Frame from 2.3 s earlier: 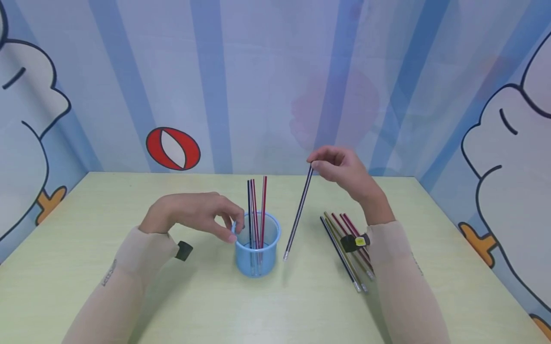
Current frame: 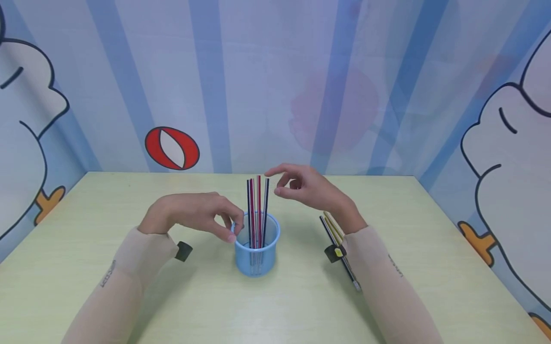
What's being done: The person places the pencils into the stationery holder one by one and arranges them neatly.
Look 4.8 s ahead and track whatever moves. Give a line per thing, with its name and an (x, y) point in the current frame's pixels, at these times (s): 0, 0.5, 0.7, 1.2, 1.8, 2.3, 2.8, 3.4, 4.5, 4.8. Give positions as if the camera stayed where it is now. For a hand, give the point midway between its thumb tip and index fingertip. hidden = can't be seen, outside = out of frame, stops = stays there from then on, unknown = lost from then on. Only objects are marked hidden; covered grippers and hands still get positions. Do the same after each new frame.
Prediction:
dark blue striped pencil: (340, 253) (340, 253) (340, 253) (340, 253) (340, 253) (340, 253) (340, 253) (338, 253) (329, 243) (325, 238)
right hand: (271, 184) (282, 191) (288, 194) (302, 206) (307, 217) (309, 218) (309, 217) (313, 216) (301, 206) (299, 199)

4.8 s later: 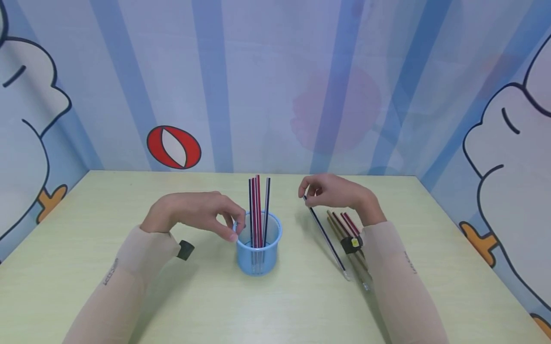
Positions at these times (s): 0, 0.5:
dark blue striped pencil: (326, 238) (316, 231)
right hand: (301, 198) (303, 187)

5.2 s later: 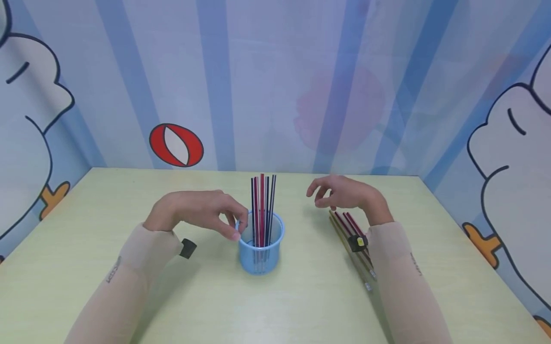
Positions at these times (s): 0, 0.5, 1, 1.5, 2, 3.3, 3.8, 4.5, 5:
yellow pencil: (352, 244) (352, 244) (352, 244) (352, 244) (350, 246) (343, 241) (334, 231) (323, 211) (311, 197)
right hand: (310, 199) (318, 208) (323, 213) (325, 212) (323, 212) (316, 198) (319, 183) (327, 164) (329, 152)

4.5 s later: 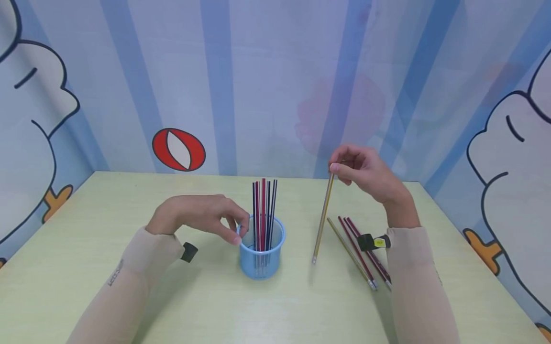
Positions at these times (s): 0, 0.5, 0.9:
yellow pencil: (324, 216) (312, 202) (295, 198)
right hand: (328, 169) (330, 157) (320, 159)

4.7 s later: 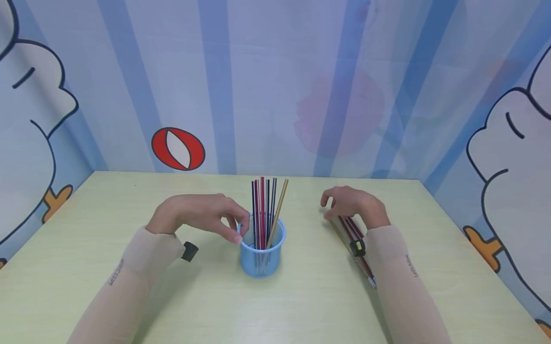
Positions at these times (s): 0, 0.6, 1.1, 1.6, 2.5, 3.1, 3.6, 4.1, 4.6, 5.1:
yellow pencil: (350, 249) (350, 249) (348, 249) (347, 248) (343, 238) (334, 233) (319, 226) (302, 214) (300, 203) (287, 213)
right hand: (318, 209) (319, 214) (318, 212) (316, 213) (313, 200) (315, 189) (319, 180) (321, 173) (326, 164) (308, 173)

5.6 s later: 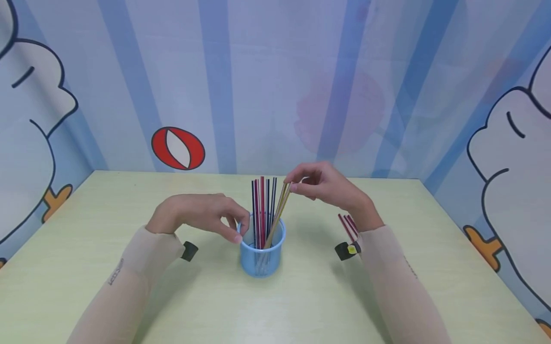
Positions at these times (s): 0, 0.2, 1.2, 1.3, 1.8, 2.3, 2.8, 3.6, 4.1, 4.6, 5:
right hand: (287, 185) (285, 186) (295, 185) (297, 186) (310, 191) (320, 201) (326, 211) (324, 218) (327, 216) (332, 215) (327, 214)

